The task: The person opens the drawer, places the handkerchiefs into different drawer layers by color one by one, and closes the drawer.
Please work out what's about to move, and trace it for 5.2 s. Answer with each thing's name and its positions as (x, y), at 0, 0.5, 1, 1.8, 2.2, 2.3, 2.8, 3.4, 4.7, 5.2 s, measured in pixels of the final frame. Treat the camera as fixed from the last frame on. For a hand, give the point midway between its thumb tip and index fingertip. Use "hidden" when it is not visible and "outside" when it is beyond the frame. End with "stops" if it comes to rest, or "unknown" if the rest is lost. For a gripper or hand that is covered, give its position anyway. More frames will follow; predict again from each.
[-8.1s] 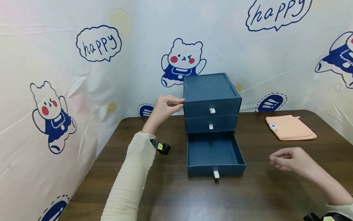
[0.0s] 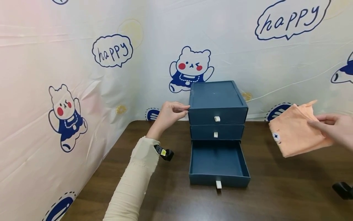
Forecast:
peach folded handkerchief: (297, 131) (287, 136) (273, 143) (231, 148) (222, 146) (220, 145) (211, 147) (213, 154) (216, 159) (214, 160)
right hand: (308, 120) (295, 126) (280, 133) (238, 140) (229, 137) (227, 136) (215, 141) (219, 150) (222, 157) (223, 157)

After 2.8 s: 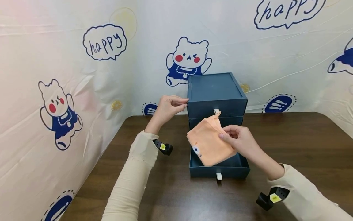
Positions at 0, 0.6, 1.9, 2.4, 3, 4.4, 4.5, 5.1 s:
peach folded handkerchief: (211, 141) (212, 147) (215, 153) (213, 154) (214, 156) (217, 152) stops
right hand: (215, 134) (218, 144) (221, 150) (222, 150) (226, 150) (229, 172) (228, 175) (221, 181)

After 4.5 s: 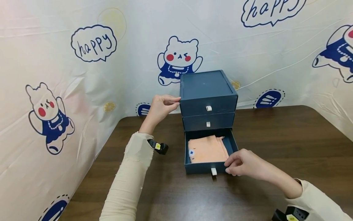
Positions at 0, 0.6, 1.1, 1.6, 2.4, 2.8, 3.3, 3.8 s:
dark blue drawer with white pull tab: (212, 153) (212, 153) (211, 153) (211, 151) (209, 145) (209, 142) (208, 138) (207, 135)
right hand: (220, 170) (215, 177) (208, 179) (208, 175) (206, 162) (205, 154) (204, 146) (203, 141)

